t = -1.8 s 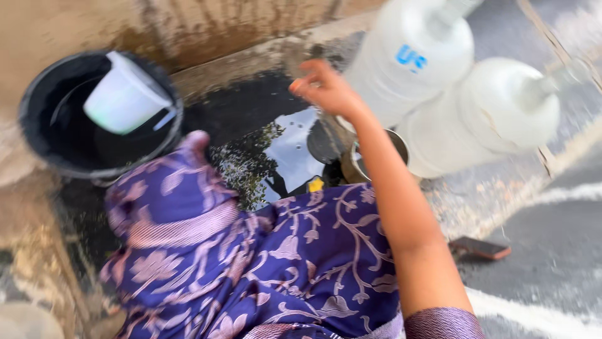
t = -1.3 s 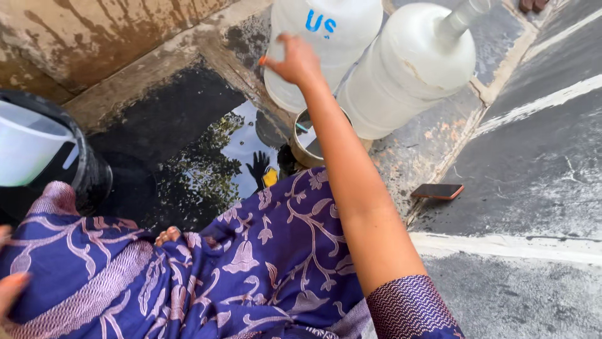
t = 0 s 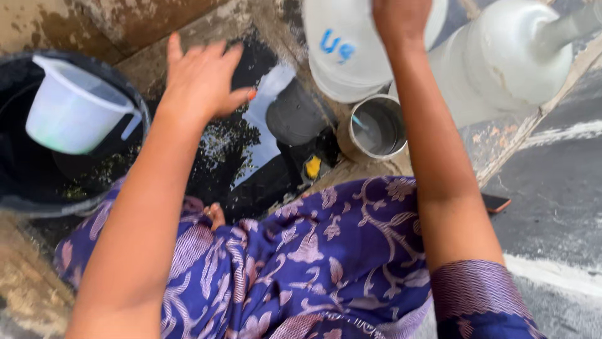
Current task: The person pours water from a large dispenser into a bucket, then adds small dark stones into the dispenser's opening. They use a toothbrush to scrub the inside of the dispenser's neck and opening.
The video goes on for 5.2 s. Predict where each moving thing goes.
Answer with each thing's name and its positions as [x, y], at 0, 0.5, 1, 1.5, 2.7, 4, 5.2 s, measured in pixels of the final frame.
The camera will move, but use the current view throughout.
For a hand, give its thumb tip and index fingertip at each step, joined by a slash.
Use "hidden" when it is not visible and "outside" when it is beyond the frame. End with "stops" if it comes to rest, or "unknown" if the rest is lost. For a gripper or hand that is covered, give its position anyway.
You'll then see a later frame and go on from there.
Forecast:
large water jug with blue US lettering: hidden hidden [261, 126] [310, 77] [312, 72] [333, 126] [311, 127]
handful of small dark stones: hidden hidden hidden hidden [344, 138] [401, 105] [419, 60]

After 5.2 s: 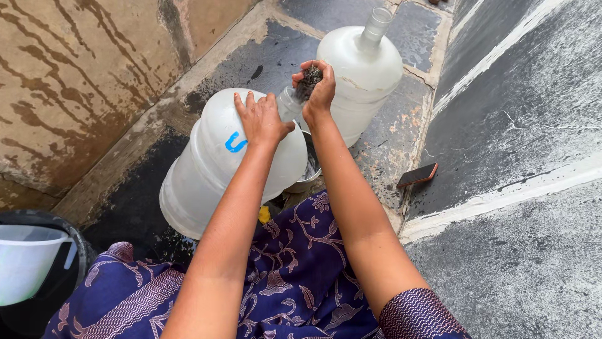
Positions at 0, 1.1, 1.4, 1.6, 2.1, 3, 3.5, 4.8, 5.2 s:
large water jug with blue US lettering: [230, 165] [228, 160] [209, 158] [195, 158] [196, 156] [195, 159] [199, 157] [210, 151] [224, 153]
handful of small dark stones: [309, 82] [323, 84] hidden hidden hidden hidden hidden hidden hidden
handful of small dark stones: hidden hidden hidden hidden hidden hidden hidden [308, 149] [312, 136]
left hand: [293, 128]/[271, 102] [287, 134]/[264, 104] [241, 147]/[216, 121] [223, 149]/[199, 124] [219, 154]/[197, 129] [225, 154]/[194, 125] [231, 155]/[202, 125] [244, 145]/[217, 116] [261, 138]/[234, 105]
right hand: [324, 61]/[307, 65] [337, 69]/[330, 71] [293, 145]/[294, 152] [281, 168]/[285, 163] [298, 176]/[307, 176] [283, 187]/[292, 185] [282, 182]/[288, 177] [315, 139]/[310, 133] [321, 128]/[320, 122]

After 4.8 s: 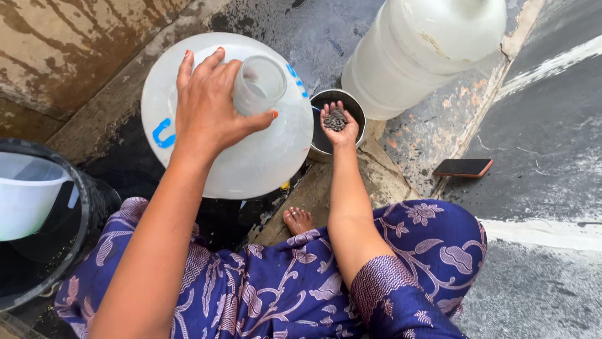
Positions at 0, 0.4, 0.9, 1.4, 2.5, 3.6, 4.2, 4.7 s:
large water jug with blue US lettering: [228, 121] [244, 124] [260, 132] [263, 130] [266, 134] [261, 116] [212, 128] [209, 138]
purple and teal toothbrush: [316, 108] [316, 108] [316, 108] [316, 108] [316, 108] [316, 108] [316, 108] [330, 105]
handful of small dark stones: [335, 120] [346, 108] [382, 64] [388, 59] [389, 62] hidden hidden hidden
left hand: [272, 119]/[242, 74] [294, 113]/[266, 62] [339, 111]/[322, 76] [345, 112]/[328, 74] [348, 107]/[330, 74] [322, 99]/[295, 49] [246, 128]/[221, 90] [244, 118]/[208, 66]
right hand: [346, 110]/[342, 102] [358, 100]/[359, 93] [406, 46]/[397, 39] [419, 37]/[393, 45] [417, 54]/[375, 52] [346, 87]/[337, 86] [314, 133]/[327, 116] [324, 100]/[338, 85]

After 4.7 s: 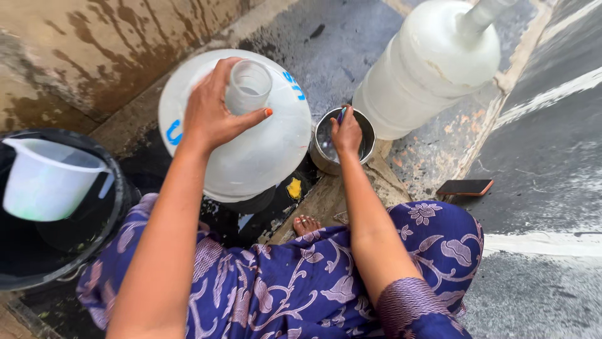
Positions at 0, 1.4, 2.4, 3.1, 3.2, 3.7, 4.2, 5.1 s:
large water jug with blue US lettering: [237, 130] [215, 144] [228, 143] [227, 142] [226, 144] [228, 144] stops
purple and teal toothbrush: [341, 116] [227, 59] [239, 74] [251, 76] [236, 85] [254, 74] [275, 63] [243, 89]
left hand: [270, 114]/[243, 69] [225, 92]/[234, 80] [246, 123]/[246, 83] [242, 127]/[245, 87] [242, 128]/[245, 86] [244, 133]/[248, 90] stops
right hand: [335, 117]/[348, 104] [291, 66]/[287, 46] [241, 33]/[243, 34] [266, 28]/[265, 38] [236, 51]/[244, 57] [267, 19]/[270, 37] outside/[292, 12] [247, 36]/[244, 47]

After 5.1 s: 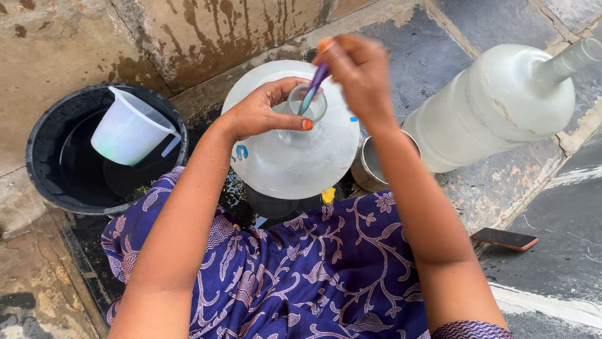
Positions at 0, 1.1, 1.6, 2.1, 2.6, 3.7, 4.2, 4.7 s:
purple and teal toothbrush: [313, 89] [305, 96] [310, 98] [319, 92] [339, 92] [346, 100] [334, 106] [324, 116]
left hand: [307, 130]/[319, 91] [308, 131]/[319, 94] [307, 128]/[316, 89] [305, 130]/[317, 91] [306, 133]/[317, 95] [306, 137]/[321, 100] [308, 140]/[324, 99] [308, 143]/[324, 102]
right hand: [331, 42]/[325, 51] [322, 50]/[315, 60] [326, 58]/[324, 67] [329, 62]/[327, 61] [361, 51]/[359, 68] [357, 71]/[359, 86] [339, 68]/[346, 87] [314, 80]/[324, 92]

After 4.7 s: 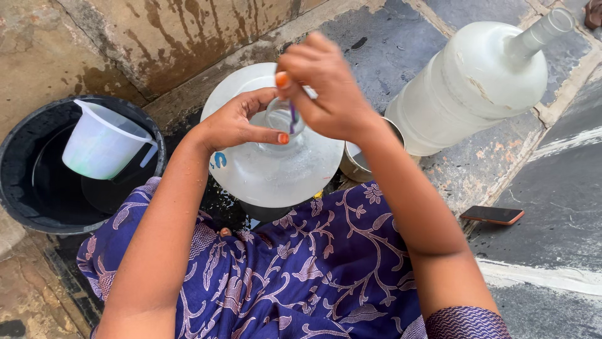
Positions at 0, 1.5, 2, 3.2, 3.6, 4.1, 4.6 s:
purple and teal toothbrush: [293, 115] [298, 127] [294, 114] [286, 123] [297, 111] [303, 113] hidden
left hand: [284, 143]/[297, 99] [294, 147]/[304, 108] [297, 142]/[306, 99] [277, 157]/[298, 112] [272, 143]/[297, 98] [271, 146]/[297, 105] [276, 147]/[289, 119]
right hand: [277, 79]/[290, 90] [286, 106]/[297, 106] [281, 65]/[289, 73] [281, 90]/[285, 98] [310, 84]/[303, 92] [310, 90]/[309, 103] [271, 119]/[272, 113]

